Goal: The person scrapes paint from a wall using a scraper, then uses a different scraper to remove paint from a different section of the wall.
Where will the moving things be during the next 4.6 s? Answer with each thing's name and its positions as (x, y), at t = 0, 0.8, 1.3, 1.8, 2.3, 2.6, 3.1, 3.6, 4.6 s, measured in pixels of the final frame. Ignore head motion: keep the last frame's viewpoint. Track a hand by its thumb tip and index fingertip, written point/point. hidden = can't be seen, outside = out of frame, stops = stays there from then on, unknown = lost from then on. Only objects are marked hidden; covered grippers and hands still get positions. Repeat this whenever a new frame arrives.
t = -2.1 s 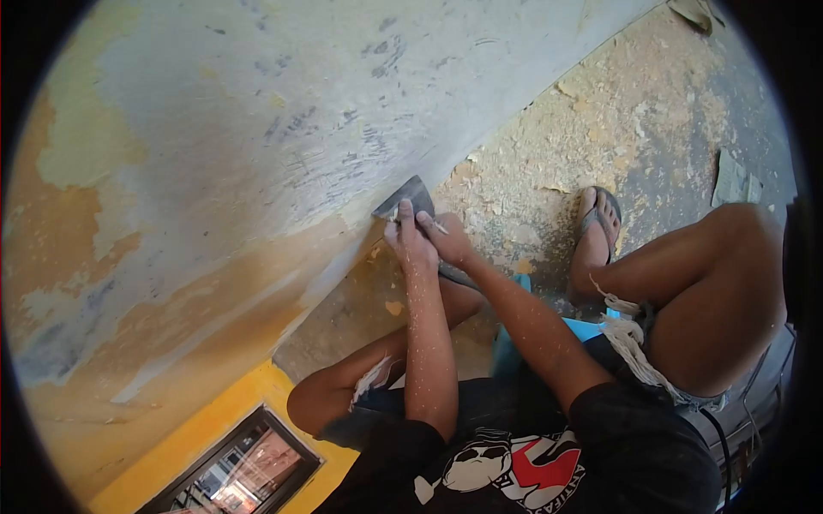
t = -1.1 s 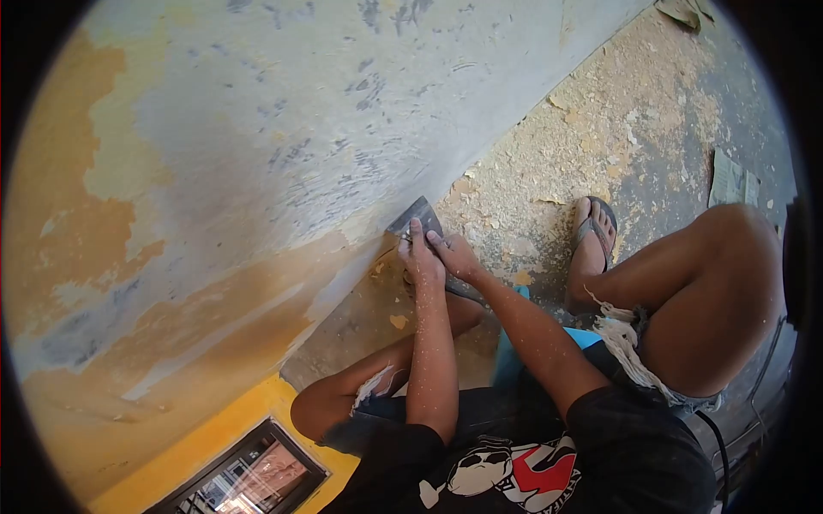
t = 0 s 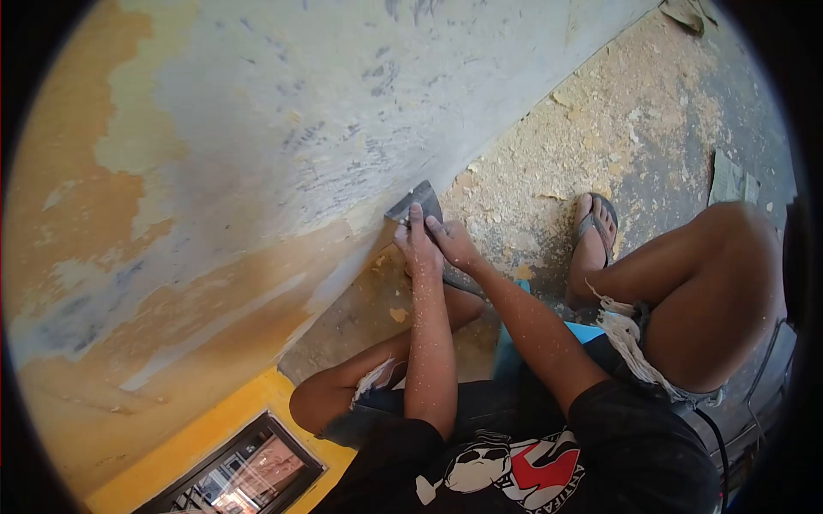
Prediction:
right hand: (427, 220)/(435, 245) (436, 225)/(442, 245) (434, 224)/(441, 246) (428, 215)/(437, 237) (437, 213)/(453, 237) (437, 218)/(456, 238) (426, 214)/(449, 231) (418, 213)/(440, 229) (431, 222)/(456, 239)

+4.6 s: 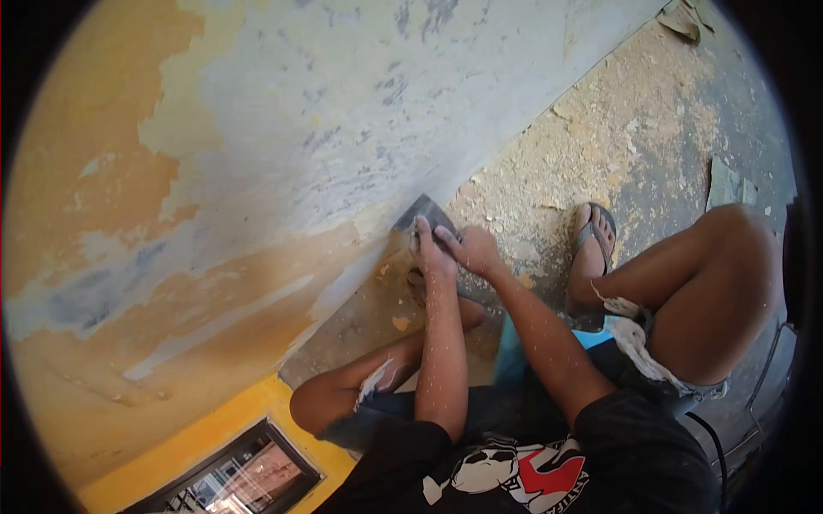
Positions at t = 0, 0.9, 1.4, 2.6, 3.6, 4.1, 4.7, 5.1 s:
metal paint scraper with wooden handle: (436, 222) (418, 219) (424, 223) (440, 215) (435, 212) (435, 216) (395, 210) (442, 205)
left hand: (412, 217)/(420, 213) (394, 217)/(403, 214) (406, 220)/(414, 222) (417, 213)/(427, 217) (410, 210)/(417, 209) (416, 214)/(423, 217) (369, 209)/(384, 204) (421, 207)/(429, 210)
right hand: (435, 229)/(459, 247) (419, 223)/(437, 242) (427, 237)/(449, 254) (438, 224)/(458, 238) (432, 222)/(462, 238) (432, 228)/(465, 246) (403, 224)/(436, 233) (443, 218)/(475, 232)

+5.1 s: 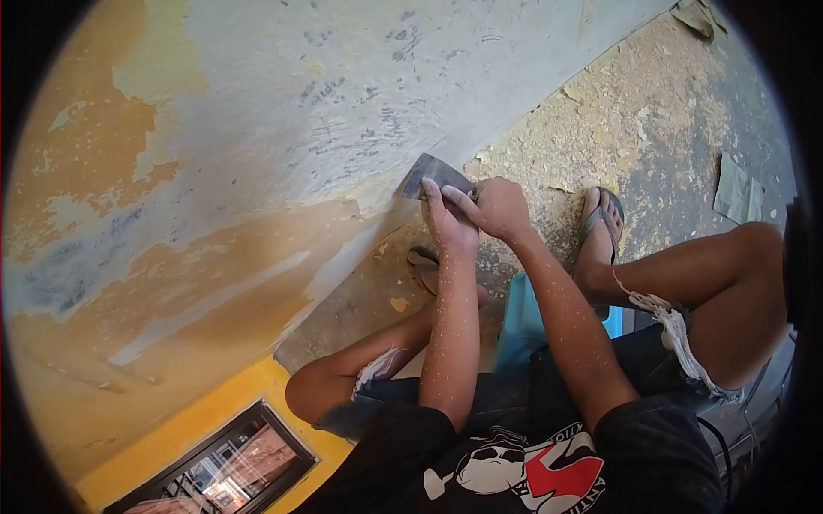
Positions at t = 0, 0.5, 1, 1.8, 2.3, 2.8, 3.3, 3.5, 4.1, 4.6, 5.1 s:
metal paint scraper with wooden handle: (446, 181) (441, 179) (447, 179) (445, 179) (445, 179) (443, 184) (436, 187) (421, 188) (450, 167) (440, 181) (392, 217)
left hand: (425, 182)/(433, 186) (418, 176)/(428, 177) (419, 177)/(432, 181) (418, 177)/(431, 182) (418, 178)/(429, 179) (417, 183)/(427, 186) (403, 181)/(420, 188) (388, 173)/(405, 170) (420, 167)/(437, 170) (406, 183)/(425, 177) (364, 203)/(376, 202)
right hand: (448, 194)/(481, 211) (442, 190)/(478, 206) (445, 191)/(483, 205) (443, 188)/(482, 204) (444, 195)/(480, 211) (439, 196)/(476, 217) (432, 200)/(470, 220) (416, 199)/(459, 211) (447, 181)/(488, 196) (434, 193)/(476, 203) (379, 224)/(415, 228)

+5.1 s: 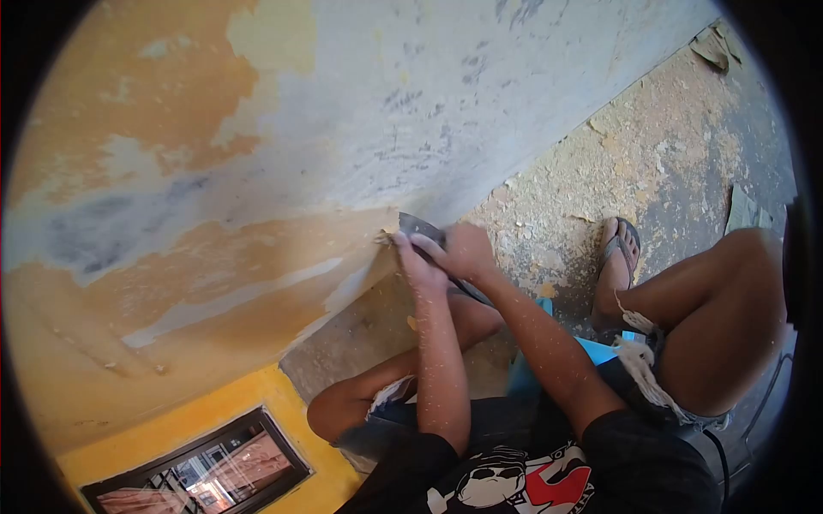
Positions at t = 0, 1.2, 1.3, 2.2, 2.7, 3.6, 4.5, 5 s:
metal paint scraper with wooden handle: (427, 234) (450, 235) (445, 234) (434, 241) (438, 239) (445, 242) (415, 305) (460, 280)
left hand: (402, 218)/(413, 218) (423, 230)/(432, 228) (421, 229)/(429, 228) (408, 235)/(422, 230) (410, 236)/(425, 235) (416, 235)/(430, 231) (403, 285)/(417, 278) (420, 283)/(407, 266)
right hand: (415, 240)/(447, 247) (438, 242)/(467, 260) (441, 241)/(468, 259) (427, 246)/(460, 255) (429, 246)/(458, 253) (446, 240)/(467, 245) (419, 359)/(386, 334) (427, 289)/(427, 282)

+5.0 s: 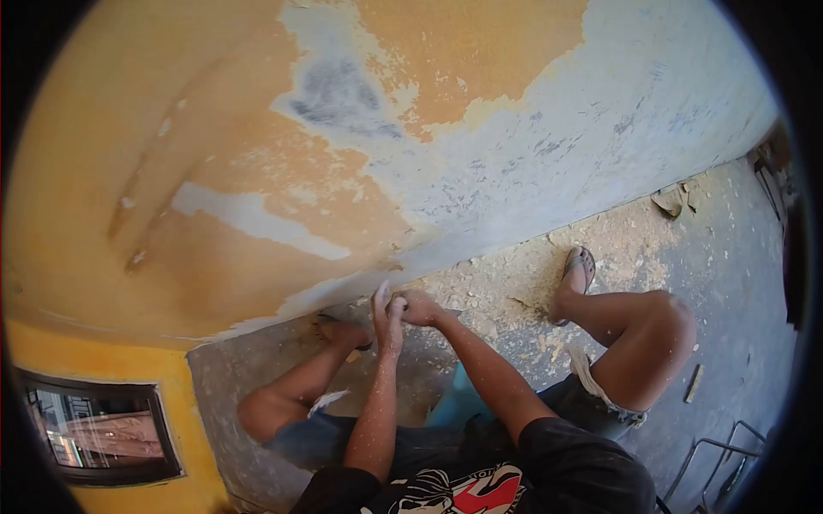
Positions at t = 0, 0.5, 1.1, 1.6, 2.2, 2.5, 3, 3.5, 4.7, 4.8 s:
metal paint scraper with wooden handle: (424, 310) (418, 306) (413, 262) (420, 267) (435, 259) (445, 261) (486, 246) (479, 270) (469, 246) (481, 238)
left hand: (396, 300)/(387, 286) (404, 303)/(394, 292) (397, 269)/(398, 290) (415, 288)/(417, 303) (437, 281)/(437, 292) (444, 280)/(441, 291) (495, 257)/(487, 268) (488, 283)/(486, 295) (487, 275)/(451, 220) (493, 266)/(469, 217)
right hand: (395, 310)/(395, 306) (391, 308)/(392, 305) (384, 265)/(394, 274) (394, 280)/(402, 285) (409, 269)/(418, 275) (417, 268)/(425, 274) (459, 247)/(468, 251) (472, 280)/(482, 246) (477, 218)/(464, 237) (474, 218)/(479, 228)

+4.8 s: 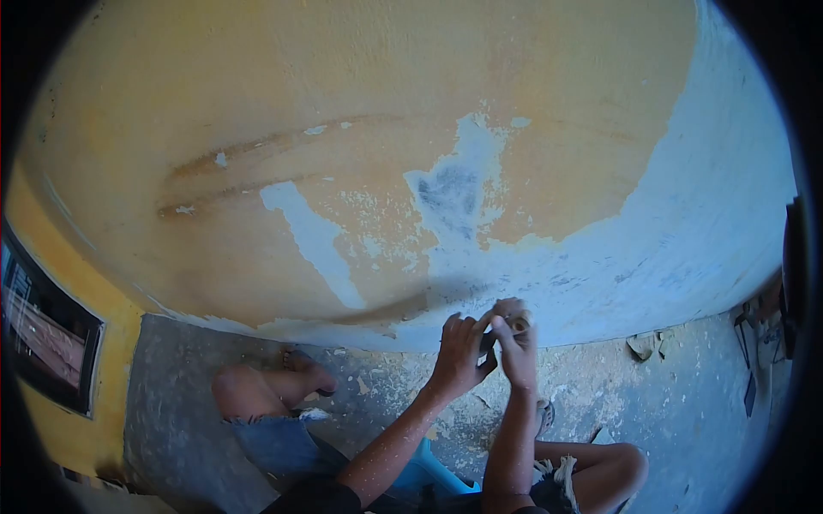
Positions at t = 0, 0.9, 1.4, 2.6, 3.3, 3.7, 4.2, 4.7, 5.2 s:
metal paint scraper with wooden handle: (492, 333) (477, 303) (481, 301) (414, 335) (442, 288) (440, 292) (447, 292) (442, 297) (439, 304)
left hand: (488, 358)/(487, 315) (496, 302)/(489, 305) (502, 302)/(492, 308) (399, 337)/(379, 296) (422, 324)/(390, 338) (425, 353)/(393, 360) (427, 370)/(396, 367) (433, 369)/(398, 369) (431, 352)/(401, 350)
right hand: (500, 316)/(497, 325) (520, 325)/(510, 338) (525, 324)/(514, 336) (366, 342)/(372, 323) (388, 283)/(400, 292) (381, 279)/(404, 306) (380, 290)/(403, 314) (383, 302)/(404, 322) (387, 296)/(403, 316)

